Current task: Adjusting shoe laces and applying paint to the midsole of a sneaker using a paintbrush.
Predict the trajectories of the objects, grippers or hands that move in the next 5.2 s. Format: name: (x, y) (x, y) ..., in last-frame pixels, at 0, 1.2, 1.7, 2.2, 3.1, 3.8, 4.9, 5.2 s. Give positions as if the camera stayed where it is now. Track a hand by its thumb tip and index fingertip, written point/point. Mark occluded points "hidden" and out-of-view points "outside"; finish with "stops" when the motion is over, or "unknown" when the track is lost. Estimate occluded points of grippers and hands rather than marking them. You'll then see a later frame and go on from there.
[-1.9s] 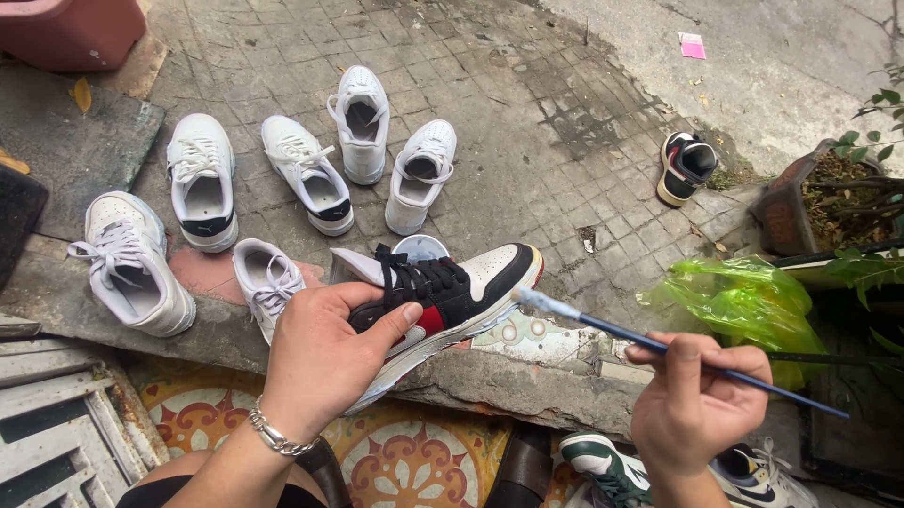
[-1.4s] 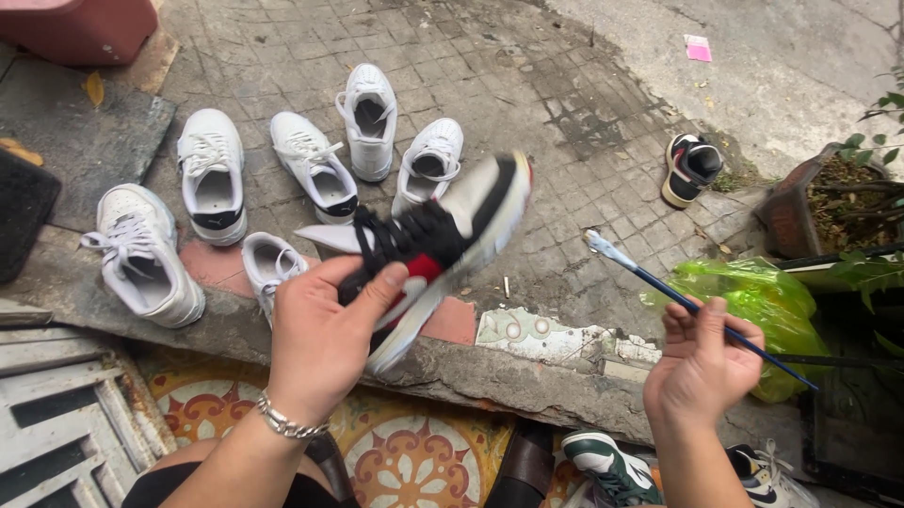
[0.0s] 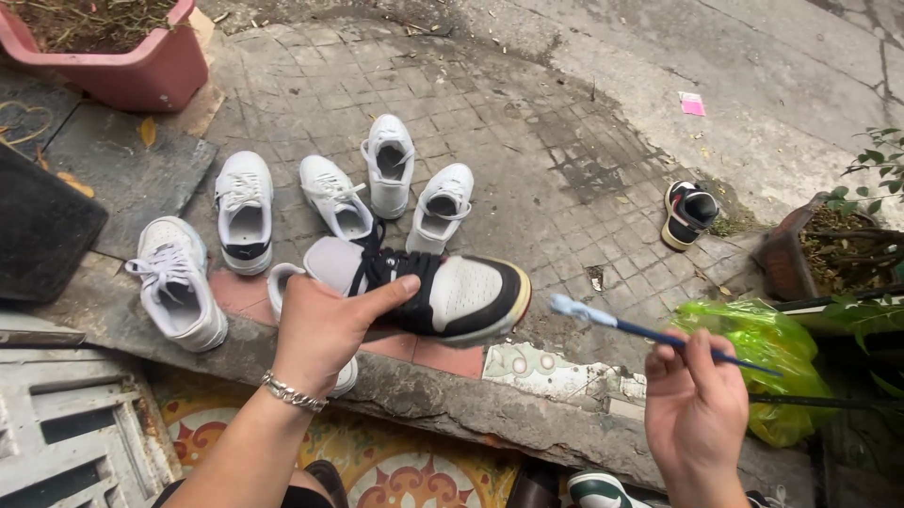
black, red and white sneaker: (417, 296) (437, 309) (436, 308) (440, 314) (441, 331) (381, 207) (416, 336) (426, 353)
blue paintbrush: (664, 337) (693, 400) (708, 395) (690, 397) (668, 365) (459, 292) (611, 387) (621, 385)
left hand: (415, 282)/(350, 306) (432, 303)/(412, 290) (430, 306)/(399, 315) (434, 311)/(413, 288) (433, 340)/(415, 301) (237, 234)/(271, 176) (399, 263)/(395, 284) (410, 275)/(397, 300)
right hand: (699, 337)/(704, 348) (713, 397)/(730, 402) (728, 388)/(746, 400) (725, 387)/(735, 394) (699, 356)/(707, 370) (444, 299)/(450, 295) (634, 388)/(656, 389) (630, 386)/(652, 389)

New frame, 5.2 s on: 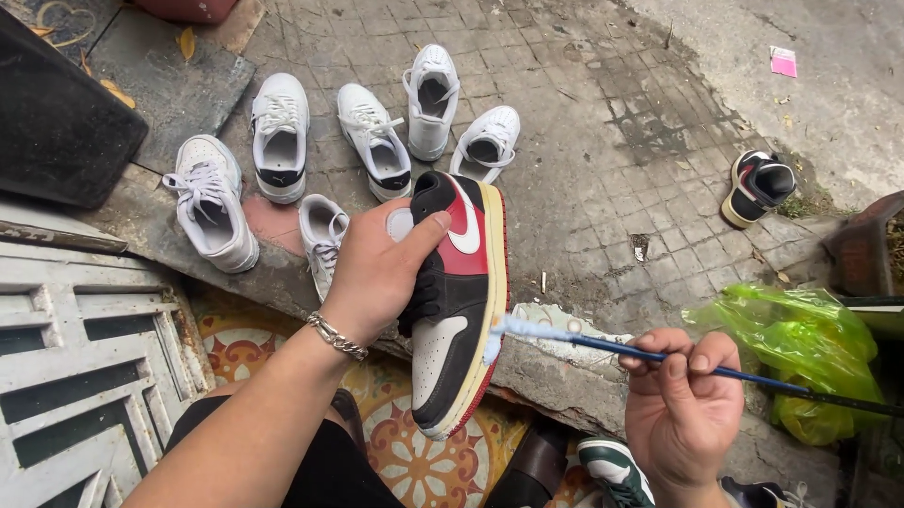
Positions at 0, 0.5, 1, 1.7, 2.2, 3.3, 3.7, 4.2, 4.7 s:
black, red and white sneaker: (455, 299) (450, 294) (445, 287) (453, 287) (461, 291) (402, 232) (420, 248) (476, 301) (475, 308)
blue paintbrush: (661, 360) (647, 390) (664, 412) (672, 378) (668, 385) (485, 243) (599, 257) (640, 336) (670, 352)
left hand: (447, 215)/(430, 241) (437, 214)/(418, 241) (420, 205)/(402, 234) (449, 217)/(445, 242) (467, 234)/(462, 250) (381, 163)/(383, 191) (415, 169)/(409, 198) (481, 236)/(486, 249) (482, 242)/(481, 260)
right hand: (672, 362)/(696, 369) (663, 396)/(686, 403) (674, 416)/(700, 428) (683, 381)/(709, 390) (692, 376)/(708, 379) (472, 248)/(475, 245) (608, 244)/(618, 252) (677, 339)/(694, 342) (688, 354)/(708, 364)

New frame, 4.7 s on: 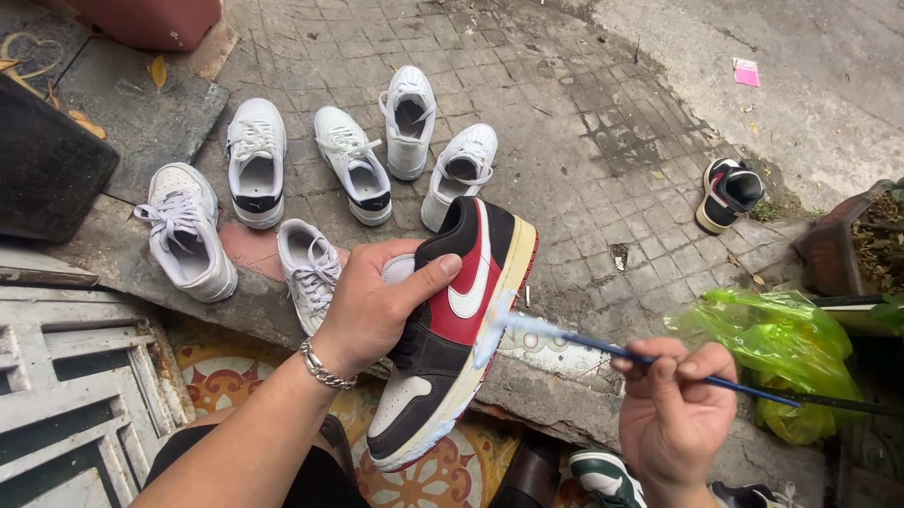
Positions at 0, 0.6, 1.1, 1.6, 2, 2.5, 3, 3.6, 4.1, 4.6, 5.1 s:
black, red and white sneaker: (452, 327) (447, 326) (445, 323) (450, 333) (452, 341) (453, 343) (433, 275) (403, 284) (448, 319) (456, 348) (461, 349)
blue paintbrush: (647, 361) (651, 369) (644, 364) (665, 380) (669, 386) (681, 365) (644, 299) (493, 259) (670, 334) (678, 381) (681, 380)
left hand: (456, 261)/(457, 280) (454, 263)/(452, 286) (454, 263)/(457, 277) (460, 283)/(470, 282) (463, 289)/(452, 313) (466, 297)/(444, 322) (423, 262)/(429, 255) (401, 239)/(408, 230) (450, 275)/(463, 261) (468, 296)/(483, 293) (474, 303)/(485, 307)
right hand: (664, 363)/(684, 372) (661, 369)/(684, 380) (660, 362)/(682, 372) (685, 375)/(706, 385) (681, 381)/(703, 389) (697, 359)/(722, 369) (645, 290)/(664, 301) (471, 262)/(482, 263) (699, 336)/(707, 344) (685, 383)/(708, 399) (700, 379)/(722, 389)

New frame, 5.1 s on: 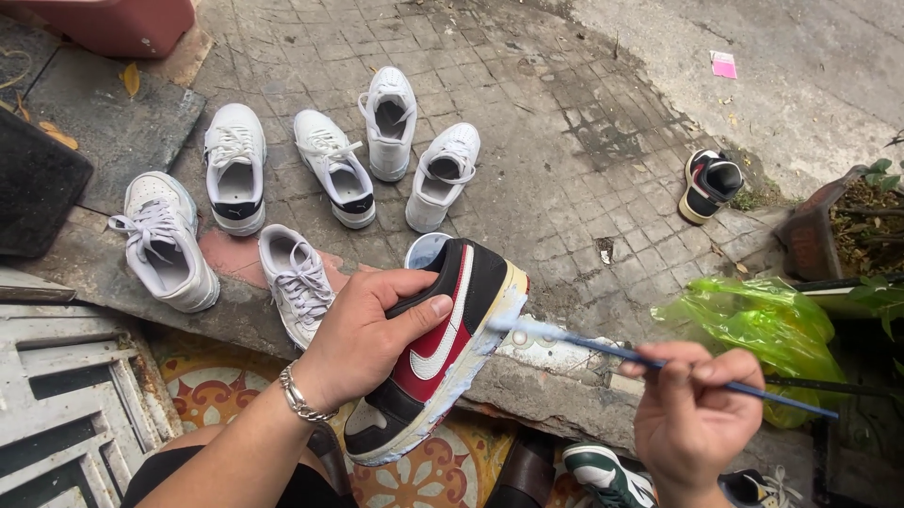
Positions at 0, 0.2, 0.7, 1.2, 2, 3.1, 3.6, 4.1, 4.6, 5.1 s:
black, red and white sneaker: (441, 346) (438, 344) (442, 346) (445, 346) (448, 356) (393, 268) (397, 305) (456, 332) (459, 345) (461, 344)
blue paintbrush: (661, 367) (676, 372) (664, 381) (692, 368) (696, 383) (535, 263) (526, 260) (671, 366) (670, 391) (678, 380)
left hand: (452, 299)/(464, 303) (450, 299)/(469, 294) (454, 311)/(459, 319) (455, 315)/(461, 321) (451, 320)/(451, 344) (359, 270)/(385, 247) (381, 254)/(403, 277) (457, 313)/(454, 332) (459, 324)/(446, 353) (461, 326)/(424, 357)
right hand: (679, 365)/(701, 373) (696, 366)/(715, 377) (675, 373)/(702, 385) (704, 356)/(730, 370) (730, 376)/(743, 385) (513, 257)/(518, 259) (499, 253)/(511, 257) (693, 359)/(706, 360) (696, 393)/(716, 397) (704, 386)/(724, 395)

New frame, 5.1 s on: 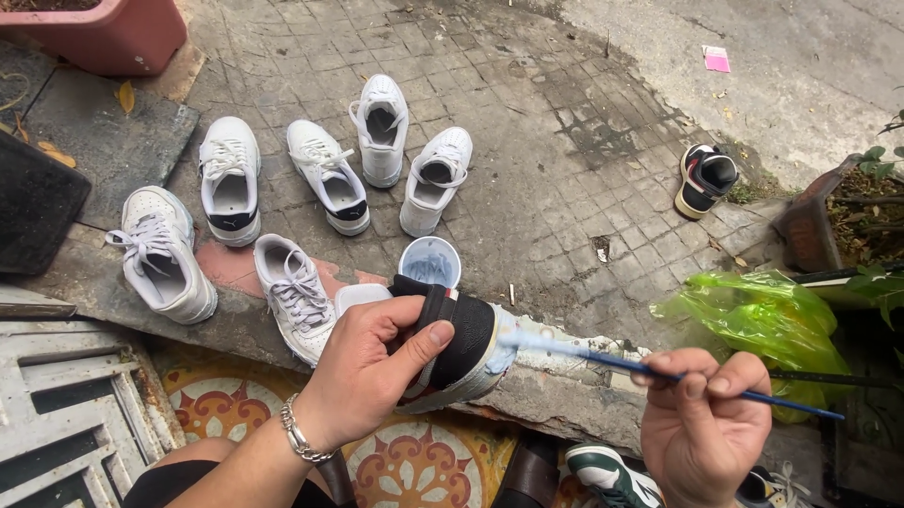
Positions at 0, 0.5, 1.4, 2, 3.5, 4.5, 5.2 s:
black, red and white sneaker: (449, 346) (448, 346) (454, 350) (434, 366) (517, 373) (576, 302) (576, 302)
black, red and white sneaker: (705, 181) (705, 181) (705, 181) (705, 181) (705, 181) (707, 171) (710, 368)
blue paintbrush: (670, 375) (663, 379) (659, 362) (669, 386) (886, 322) (720, 204) (740, 335)
left hand: (449, 327)/(414, 359) (449, 329)/(429, 359) (451, 331)/(435, 362) (435, 298)/(387, 337) (514, 327)/(517, 328) unknown
right hand: (695, 380)/(715, 388) (689, 382)/(709, 388) (688, 361)/(711, 371) (685, 392)/(707, 402) outside (685, 175)/(696, 179) (727, 339)/(695, 346)

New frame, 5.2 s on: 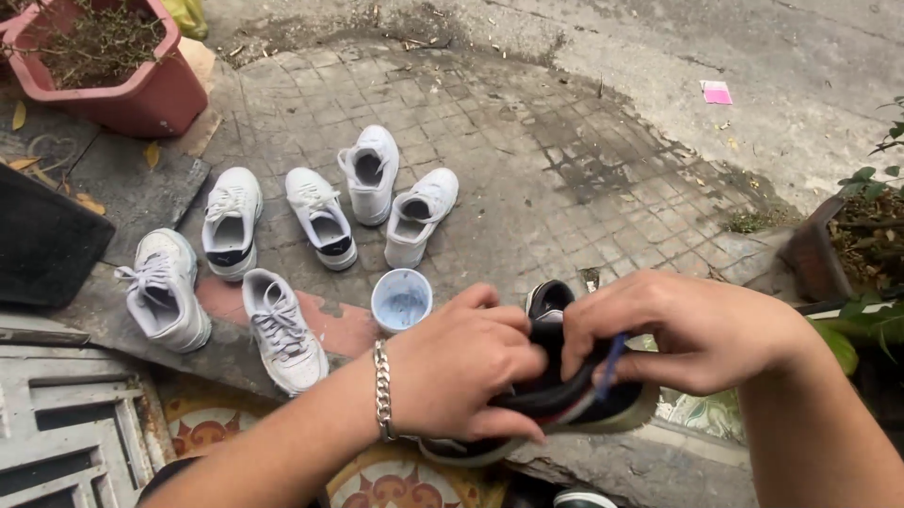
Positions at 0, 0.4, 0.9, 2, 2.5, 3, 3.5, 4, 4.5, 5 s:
black, red and white sneaker: (551, 395) (307, 281) (324, 381) (354, 393) (356, 399) (362, 403) stops
blue paintbrush: (610, 364) (557, 210) (432, 290) (511, 280) (511, 310) (521, 302) (514, 318) (524, 312) (529, 295) (528, 311)
left hand: (542, 439)/(526, 371) (319, 292)/(268, 345) (308, 344)/(294, 340) (343, 313)/(341, 348) (347, 319)/(330, 365) (353, 321)/(348, 362) (352, 319)/(322, 369) (361, 331)/(312, 376) (367, 343)/(314, 387) (367, 346)/(302, 387)
right hand: (589, 368)/(577, 376) (542, 202)/(515, 200) (413, 296)/(415, 291) (520, 281)/(533, 274) (522, 305)/(535, 301) (529, 305)/(543, 302) (523, 316)/(538, 311) (533, 306)/(547, 303) (542, 295)/(556, 292) (542, 300)/(554, 298)

